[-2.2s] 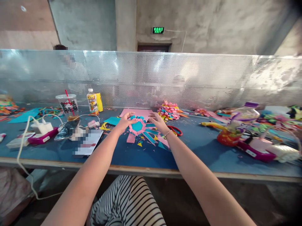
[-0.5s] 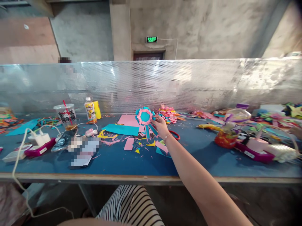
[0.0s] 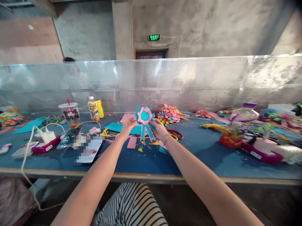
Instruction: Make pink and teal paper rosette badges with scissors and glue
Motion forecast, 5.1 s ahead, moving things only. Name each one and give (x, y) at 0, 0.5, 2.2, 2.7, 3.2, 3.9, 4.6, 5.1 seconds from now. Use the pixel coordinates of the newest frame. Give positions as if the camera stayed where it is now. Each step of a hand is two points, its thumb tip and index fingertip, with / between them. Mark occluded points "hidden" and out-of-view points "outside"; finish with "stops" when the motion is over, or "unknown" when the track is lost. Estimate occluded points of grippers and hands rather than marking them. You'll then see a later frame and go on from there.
pink and teal paper rosette: (144, 116) (139, 119) (146, 133) stops
pink paper sheet: (131, 118) (131, 118) (131, 118) (129, 118) (136, 102) (135, 116) (125, 109) (121, 110)
scissors with yellow and red handles: (173, 134) (173, 134) (173, 134) (173, 134) (173, 134) (173, 134) (169, 134) (159, 123)
left hand: (137, 121)/(135, 118) (138, 123)/(136, 119) (133, 133)/(129, 132) (133, 132)/(127, 130) (131, 131)/(126, 130) (135, 125)/(134, 121) (126, 119)/(126, 117) (126, 121)/(122, 115)
right hand: (148, 121)/(152, 121) (147, 122)/(148, 120) (152, 123)/(150, 121) (139, 125)/(142, 126) (146, 114)/(144, 111) (156, 123)/(152, 121) (167, 133)/(169, 134) (155, 124)/(159, 122)

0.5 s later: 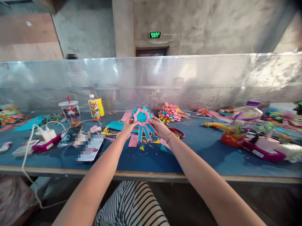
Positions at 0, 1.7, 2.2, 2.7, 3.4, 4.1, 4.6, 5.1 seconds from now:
pink and teal paper rosette: (142, 117) (148, 132) stops
pink paper sheet: (129, 117) (129, 117) (132, 116) (140, 99) (140, 113) (128, 107) (123, 108) (124, 106)
scissors with yellow and red handles: (175, 132) (175, 132) (175, 132) (175, 132) (175, 132) (171, 133) (162, 122) (156, 125)
left hand: (140, 121)/(138, 117) (134, 132)/(130, 130) (134, 131)/(128, 129) (133, 130)/(128, 128) (137, 123)/(135, 120) (128, 117)/(128, 115) (128, 120)/(124, 113) (129, 120)/(124, 113)
right hand: (149, 120)/(150, 119) (154, 121)/(152, 120) (141, 123)/(143, 125) (148, 113)/(145, 110) (158, 122)/(154, 119) (169, 131)/(171, 132) (157, 122)/(161, 121) (153, 125)/(157, 124)

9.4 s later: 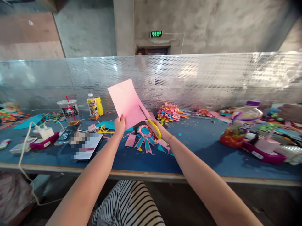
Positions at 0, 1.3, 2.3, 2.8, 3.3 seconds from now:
pink paper sheet: (127, 104) (137, 106) (139, 109) (141, 111) (143, 113)
left hand: (123, 114)/(125, 116) (128, 115)/(130, 115) (132, 117)/(133, 118) (134, 119)/(136, 119) (136, 121)/(137, 121)

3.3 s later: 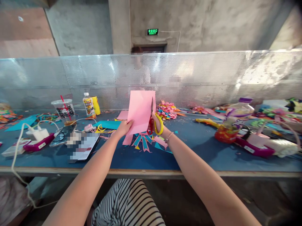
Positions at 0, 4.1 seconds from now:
pink paper sheet: (141, 111) (118, 123)
left hand: (134, 119)/(135, 120) (126, 120)/(125, 117)

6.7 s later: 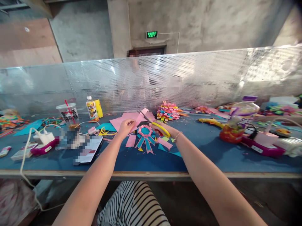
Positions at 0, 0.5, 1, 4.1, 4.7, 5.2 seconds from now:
scissors with yellow and red handles: (152, 124) (153, 123) (153, 124) (175, 130) stops
pink paper strip: (139, 118) (139, 118) (138, 121) (138, 124) (142, 125) (139, 124)
yellow hot glue gun: (210, 121) (210, 121) (210, 121) hidden (163, 110) (159, 114)

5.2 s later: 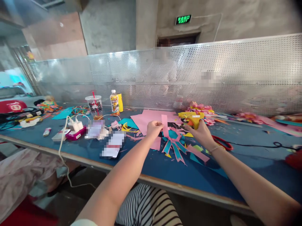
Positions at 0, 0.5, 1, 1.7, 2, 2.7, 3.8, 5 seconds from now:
pink paper strip: (165, 126) (166, 127) (170, 130) (170, 131) (169, 130) (169, 130) (167, 128) (174, 127)
yellow hot glue gun: (192, 117) (192, 118) (191, 119) (188, 120) (191, 118) (190, 119) (205, 129) (210, 133)
left hand: (165, 126)/(164, 124) (166, 127)/(165, 128) (170, 129)/(168, 130) (171, 129)/(168, 129) (169, 128)/(167, 129) (170, 128)/(167, 129) (168, 125)/(164, 125) (173, 128)/(171, 127)
right hand: (185, 125)/(193, 122) (186, 127)/(193, 123) (187, 127)/(194, 121) (186, 128)/(189, 124) (188, 127)/(192, 122) (187, 128)/(191, 123) (199, 132)/(204, 128) (176, 128)/(178, 133)

